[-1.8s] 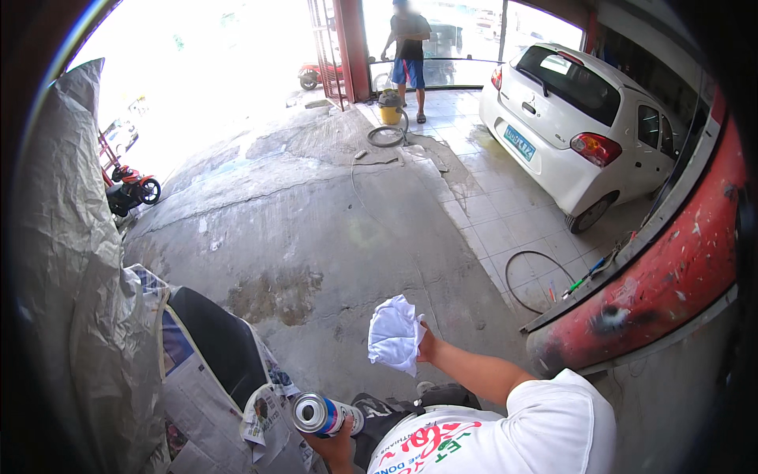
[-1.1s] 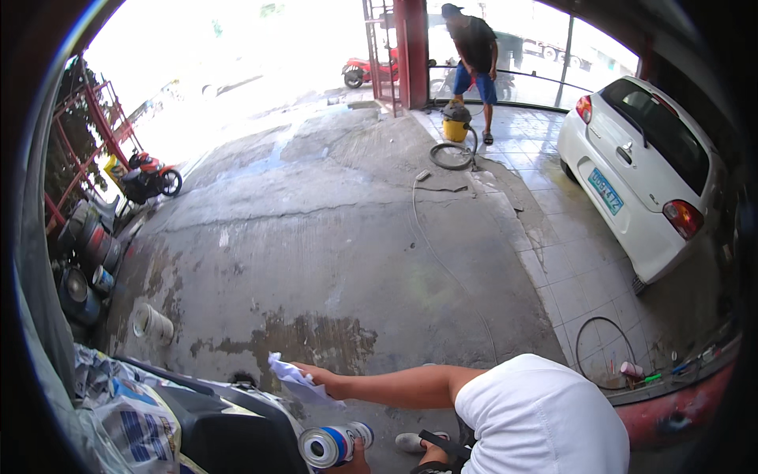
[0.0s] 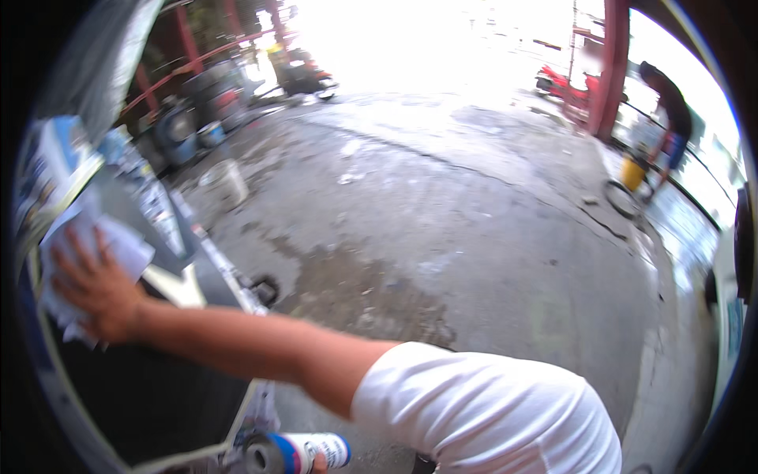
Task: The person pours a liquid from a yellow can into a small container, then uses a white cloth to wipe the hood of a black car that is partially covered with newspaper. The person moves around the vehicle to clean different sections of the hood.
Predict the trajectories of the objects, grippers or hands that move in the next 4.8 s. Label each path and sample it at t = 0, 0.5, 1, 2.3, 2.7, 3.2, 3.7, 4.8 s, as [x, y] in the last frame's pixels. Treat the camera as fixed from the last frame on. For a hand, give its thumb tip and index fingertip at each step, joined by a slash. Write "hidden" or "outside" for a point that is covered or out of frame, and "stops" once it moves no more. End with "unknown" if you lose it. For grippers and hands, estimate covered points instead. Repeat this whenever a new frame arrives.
white cloth: [89, 261] [79, 273] [70, 285] [245, 395] [224, 433] [220, 418] [115, 389] [225, 362]
blue and white metal can: [296, 454] [295, 452] outside outside outside outside outside outside
left hand: [320, 449]/[268, 442] [298, 459]/[248, 453] outside outside outside outside outside outside

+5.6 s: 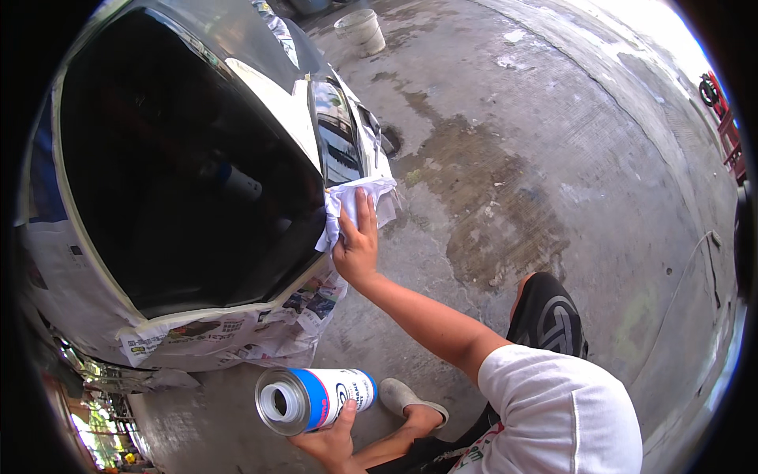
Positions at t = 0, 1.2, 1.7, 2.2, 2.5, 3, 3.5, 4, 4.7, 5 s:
white cloth: [353, 207] [237, 143] [146, 47] [279, 73] [184, 48] [325, 105] [307, 58] [291, 35] [287, 34] [296, 47]
blue and white metal can: [315, 398] [299, 405] [139, 455] hidden hidden outside outside [313, 3] outside outside
left hand: [346, 403]/[287, 387] [339, 409]/[273, 392] outside/[121, 411] unknown
right hand: [341, 231]/[336, 204] [227, 186]/[200, 140] [135, 60]/[160, 20] [278, 78]/[283, 60] [182, 47]/[195, 40] [321, 108]/[326, 94] [301, 69]/[300, 55] [285, 41]/[285, 34] [281, 36]/[292, 30] [288, 50]/[302, 43]

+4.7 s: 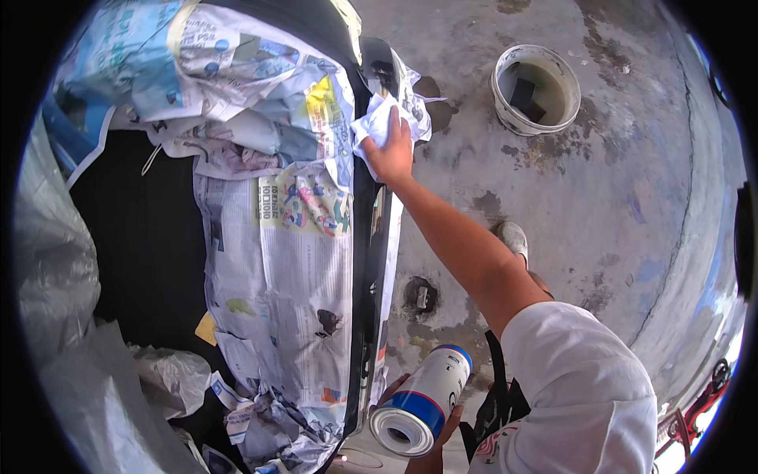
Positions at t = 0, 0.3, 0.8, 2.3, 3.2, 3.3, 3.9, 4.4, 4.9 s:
white cloth: [379, 130] [375, 258] [363, 389] outside [603, 224] [575, 179] [311, 15] [372, 43] [366, 24]
blue and white metal can: [423, 401] [424, 456] outside outside [633, 359] [616, 319] [552, 167] [530, 149] [534, 50]
left hand: [459, 399]/[403, 388] [445, 452]/[401, 448] outside outside [665, 359]/[619, 339] [662, 314]/[585, 303] [609, 139]/[466, 187] [557, 132]/[482, 179] [551, 36]/[514, 74]
right hand: [364, 141]/[398, 106] [358, 268]/[390, 241] [355, 393]/[377, 380] outside [608, 193]/[583, 187] [576, 177]/[550, 154] [338, 37]/[305, 46] [384, 62]/[359, 64] [407, 37]/[387, 48]

